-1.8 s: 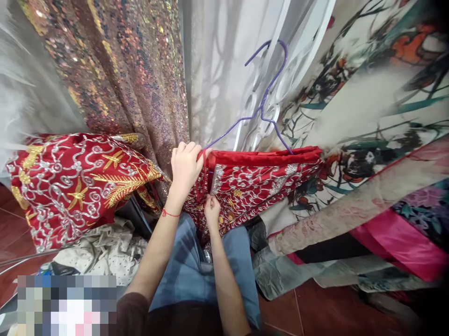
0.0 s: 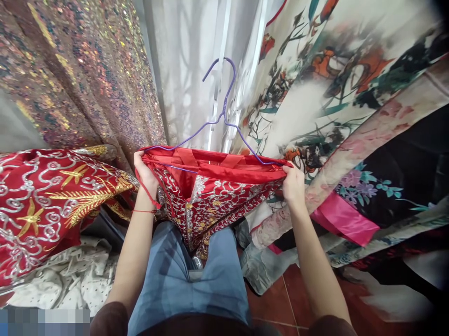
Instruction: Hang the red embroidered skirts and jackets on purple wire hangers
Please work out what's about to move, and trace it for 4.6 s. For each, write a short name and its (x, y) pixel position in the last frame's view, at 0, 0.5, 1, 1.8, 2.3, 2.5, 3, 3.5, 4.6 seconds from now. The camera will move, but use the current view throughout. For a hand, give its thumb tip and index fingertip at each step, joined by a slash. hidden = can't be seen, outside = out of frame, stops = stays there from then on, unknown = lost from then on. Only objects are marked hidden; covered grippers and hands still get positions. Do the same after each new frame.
red embroidered skirt: (214, 194) (213, 192) (224, 204) (210, 226) (204, 223) (199, 217) (165, 193) (120, 133) (58, 214)
right hand: (286, 165)/(281, 171) (292, 164)/(281, 170) (280, 196)/(281, 182) (249, 223)/(248, 219) (250, 226)/(249, 228) (239, 224)/(237, 219) (145, 218)/(177, 181) (136, 118)/(141, 117) (30, 244)/outside

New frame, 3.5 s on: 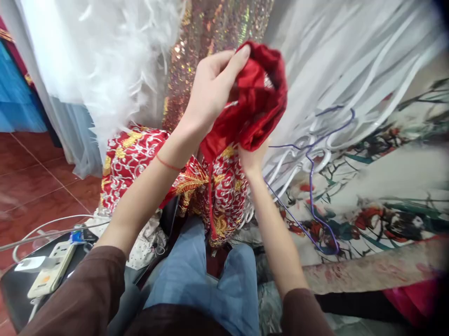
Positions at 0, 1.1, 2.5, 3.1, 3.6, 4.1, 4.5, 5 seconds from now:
red embroidered skirt: (235, 140) (151, 178) (251, 195) (260, 273) (240, 257) (256, 245) (247, 241) (242, 241)
left hand: (248, 52)/(244, 83) (89, 203)/(113, 190) (205, 166)/(201, 151) (259, 246)/(255, 241) (245, 235)/(239, 231) (256, 210)/(255, 209) (259, 197)/(250, 194) (271, 190)/(277, 181)
right hand: (241, 129)/(243, 129) (129, 192)/(114, 183) (331, 203)/(341, 191) (310, 269)/(315, 259) (248, 233)/(246, 219) (299, 229)/(298, 249) (277, 228)/(276, 218) (268, 218)/(272, 211)

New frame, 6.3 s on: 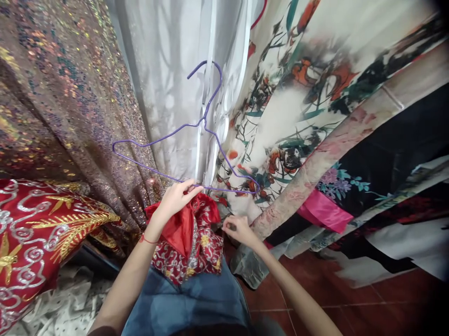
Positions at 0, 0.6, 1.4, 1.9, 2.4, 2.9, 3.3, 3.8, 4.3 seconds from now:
red embroidered skirt: (188, 238) (186, 227) (208, 220) (207, 217) (199, 212) (200, 210) (196, 205) (200, 199) (194, 199)
purple wire hanger: (203, 123) (202, 123) (201, 122) (202, 122) (203, 123) (205, 122) (207, 123) (213, 123) (208, 122)
left hand: (202, 188)/(188, 193) (194, 189)/(179, 194) (192, 191)/(178, 196) (195, 192)/(182, 199) unknown
right hand: (224, 226)/(226, 226) (211, 201)/(210, 200) (264, 196)/(254, 197) (259, 186)/(249, 185) (226, 160)/(217, 157) (222, 163)/(218, 161) (227, 163)/(224, 161) (232, 157)/(232, 154) (225, 160)/(225, 158)

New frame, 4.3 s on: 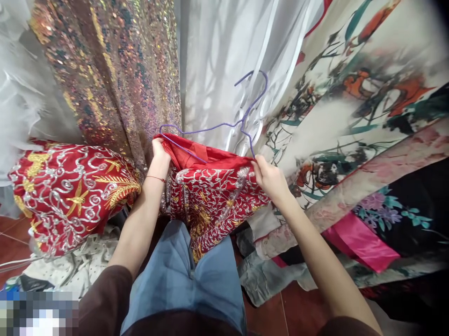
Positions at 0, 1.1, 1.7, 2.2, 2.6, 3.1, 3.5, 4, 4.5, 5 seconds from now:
red embroidered skirt: (214, 194) (217, 193) (213, 188) (215, 185) (215, 185) (217, 191) (216, 192) (218, 188) (226, 183) (228, 183)
left hand: (164, 135)/(166, 138) (163, 151)/(161, 152) (166, 142)/(160, 136) (176, 139)/(172, 142) (181, 144)/(185, 153) (177, 148)/(187, 153) (170, 147)/(188, 153) (178, 155)/(189, 159) (181, 159)/(188, 161) (184, 162)/(188, 161)
right hand: (251, 163)/(251, 161) (266, 168)/(265, 160) (261, 182)/(257, 177) (212, 198)/(216, 198) (219, 149)/(213, 143) (200, 154)/(186, 153) (194, 156)/(190, 158) (198, 109)/(201, 102) (188, 207)/(190, 207) (186, 198)/(188, 203)

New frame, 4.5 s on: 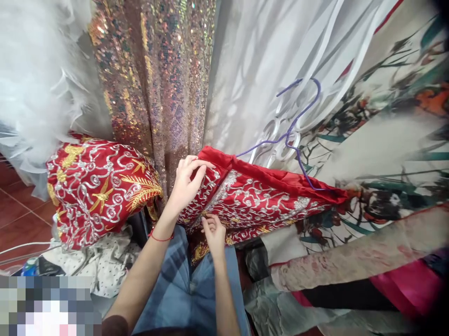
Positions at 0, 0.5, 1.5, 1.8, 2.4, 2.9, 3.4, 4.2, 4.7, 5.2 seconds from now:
red embroidered skirt: (249, 198) (251, 198) (249, 197) (249, 195) (250, 191) (254, 196) (249, 199) (239, 191) (239, 192) (245, 193)
left hand: (205, 166)/(212, 169) (208, 170)/(212, 169) (194, 211)/(195, 214) (201, 210)/(200, 214) (200, 209)/(200, 215) (200, 210)/(197, 214) (226, 141)/(217, 135) (201, 131)/(199, 141) unknown
right hand: (203, 217)/(204, 216) (202, 207)/(203, 212) (196, 204)/(193, 207) (209, 181)/(205, 183) (215, 164)/(210, 168) (221, 162)/(217, 164) (325, 218)/(342, 213) (312, 164)/(305, 168) (313, 172)/(307, 177) (277, 211)/(284, 204)

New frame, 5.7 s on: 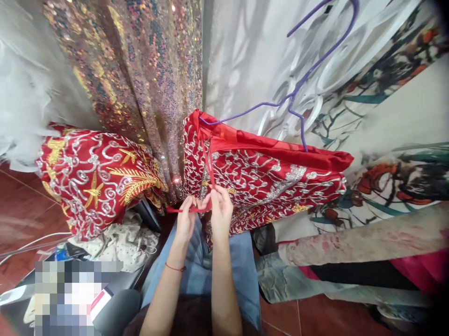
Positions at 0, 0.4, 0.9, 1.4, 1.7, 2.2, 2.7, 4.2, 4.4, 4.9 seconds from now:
red embroidered skirt: (253, 175) (251, 176) (256, 174) (252, 174) (255, 175) (256, 174) (251, 177) (238, 174) (243, 170) (244, 178)
left hand: (193, 196)/(194, 206) (209, 185)/(211, 183) (204, 155)/(212, 159) (190, 160)/(193, 164) (191, 171)/(191, 170) (193, 172)/(195, 174) (193, 172)/(196, 176) (186, 122)/(187, 130) (192, 129)/(192, 129) (216, 131)/(199, 108)
right hand: (213, 189)/(209, 188) (211, 199)/(206, 200) (222, 201)/(220, 202) (225, 195)/(222, 200) (199, 158)/(197, 162) (224, 161)/(217, 158) (194, 160)/(193, 163) (252, 157)/(251, 163) (208, 158)/(211, 156) (222, 227)/(225, 221)

